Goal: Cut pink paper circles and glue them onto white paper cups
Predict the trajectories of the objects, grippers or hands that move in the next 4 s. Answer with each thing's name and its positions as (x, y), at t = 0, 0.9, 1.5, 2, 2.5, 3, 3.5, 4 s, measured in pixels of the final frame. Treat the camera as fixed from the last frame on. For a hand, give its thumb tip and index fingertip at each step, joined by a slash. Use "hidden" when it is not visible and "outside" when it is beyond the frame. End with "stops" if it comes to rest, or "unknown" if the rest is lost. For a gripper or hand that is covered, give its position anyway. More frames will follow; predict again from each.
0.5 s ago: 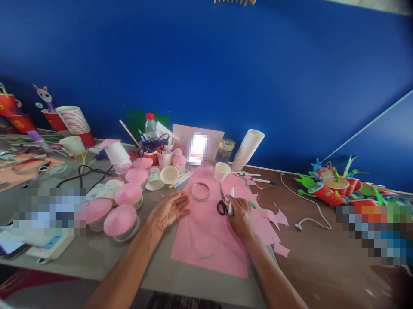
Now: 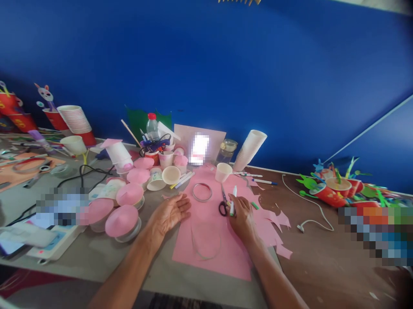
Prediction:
white marker pen: (233, 201) (237, 203) (230, 203) (227, 215) (228, 214) (232, 209) (227, 210) (225, 213)
small pale yellow marker cap: hidden hidden hidden (214, 218) (211, 215) (200, 204) (204, 208) (206, 213)
left hand: (181, 195)/(186, 195) (189, 197)/(193, 196) (204, 208)/(205, 208) (214, 222)/(215, 215) (213, 216)/(210, 215) (202, 205)/(202, 205) (204, 207)/(205, 208) (210, 213)/(214, 215)
right hand: (232, 208)/(227, 195) (234, 206)/(232, 196) (231, 207)/(225, 198) (219, 217)/(218, 208) (223, 216)/(222, 204) (236, 207)/(226, 204) (229, 210)/(221, 207) (223, 214)/(215, 211)

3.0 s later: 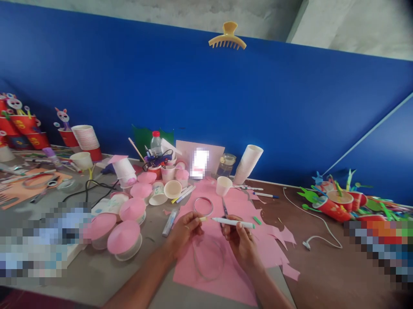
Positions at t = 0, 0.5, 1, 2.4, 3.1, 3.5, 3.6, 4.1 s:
white marker pen: (234, 223) (229, 225) (227, 228) (219, 238) (218, 237) (195, 205) (192, 202) (187, 206)
small pale yellow marker cap: (202, 219) (207, 223) (208, 229) (204, 236) (205, 236) hidden hidden hidden
black-handled scissors: (226, 212) (226, 212) (226, 212) (226, 212) (226, 212) (226, 212) (226, 212) (227, 221)
left hand: (204, 219)/(204, 220) (206, 222)/(207, 222) (212, 227)/(216, 230) (211, 242)/(213, 239) (209, 239)/(211, 240) (187, 214)/(192, 205) (185, 214)/(188, 201) (198, 227)/(199, 226)
right hand: (238, 222)/(228, 218) (231, 225)/(222, 221) (225, 229)/(217, 226) (220, 236)/(213, 238) (219, 234)/(213, 236) (233, 219)/(231, 216) (231, 220)/(229, 218) (228, 225)/(229, 223)

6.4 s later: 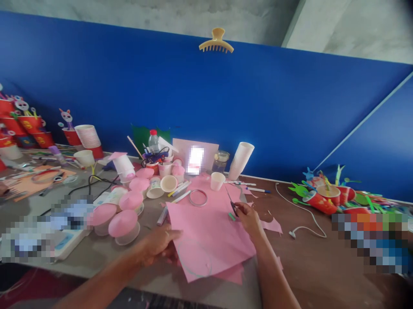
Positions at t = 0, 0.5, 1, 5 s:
black-handled scissors: (233, 206) (228, 212) (244, 199) (220, 212)
right hand: (236, 208)/(233, 204) (227, 213)/(225, 210) (245, 202)/(243, 199) (220, 214)/(215, 212)

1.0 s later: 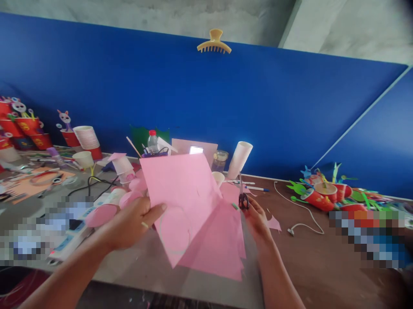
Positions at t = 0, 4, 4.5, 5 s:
black-handled scissors: (243, 197) (219, 210) stops
right hand: (244, 201)/(242, 198) (220, 213)/(215, 211) (219, 212)/(215, 210) (218, 210)/(216, 215)

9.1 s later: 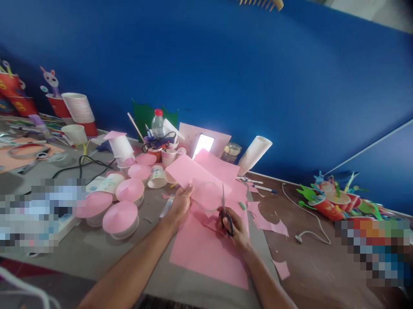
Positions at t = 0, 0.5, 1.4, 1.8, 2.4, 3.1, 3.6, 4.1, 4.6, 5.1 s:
black-handled scissors: (225, 212) (224, 211) (221, 215) (220, 215) (219, 216) (236, 211) (223, 217) stops
pink paper sheet with traced circle: (205, 178) (204, 178) (208, 178) (209, 179) (206, 178) (245, 182) (220, 186) (212, 183) stops
left hand: (195, 183)/(197, 182) (194, 183)/(195, 183) (190, 182)/(190, 180) (190, 181)/(189, 179) (189, 179)/(189, 173) (215, 218)/(217, 187) (196, 184)/(205, 183) (206, 192)/(205, 186) (206, 192)/(206, 190) (208, 196)/(208, 196)
right hand: (224, 217)/(217, 211) (222, 215)/(218, 211) (219, 219)/(215, 215) (217, 220)/(215, 216) (216, 223)/(214, 218) (231, 217)/(231, 206) (220, 222)/(216, 213) (218, 224)/(214, 216) (219, 222)/(213, 217) (222, 218)/(215, 214)

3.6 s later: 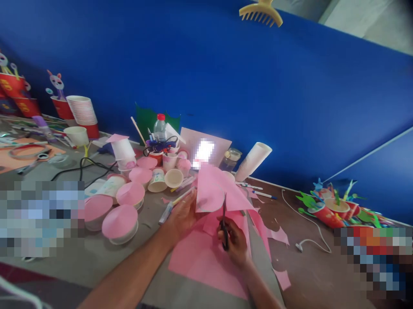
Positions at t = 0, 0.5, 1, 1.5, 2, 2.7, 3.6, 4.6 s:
pink paper sheet with traced circle: (221, 191) (213, 188) (211, 188) (214, 189) (216, 190) (215, 190) hidden (217, 193)
left hand: (197, 189)/(206, 188) (207, 198)/(206, 191) (207, 198)/(207, 195) (209, 201)/(209, 201) (209, 201)/(206, 205) (207, 200)/(207, 200) unknown

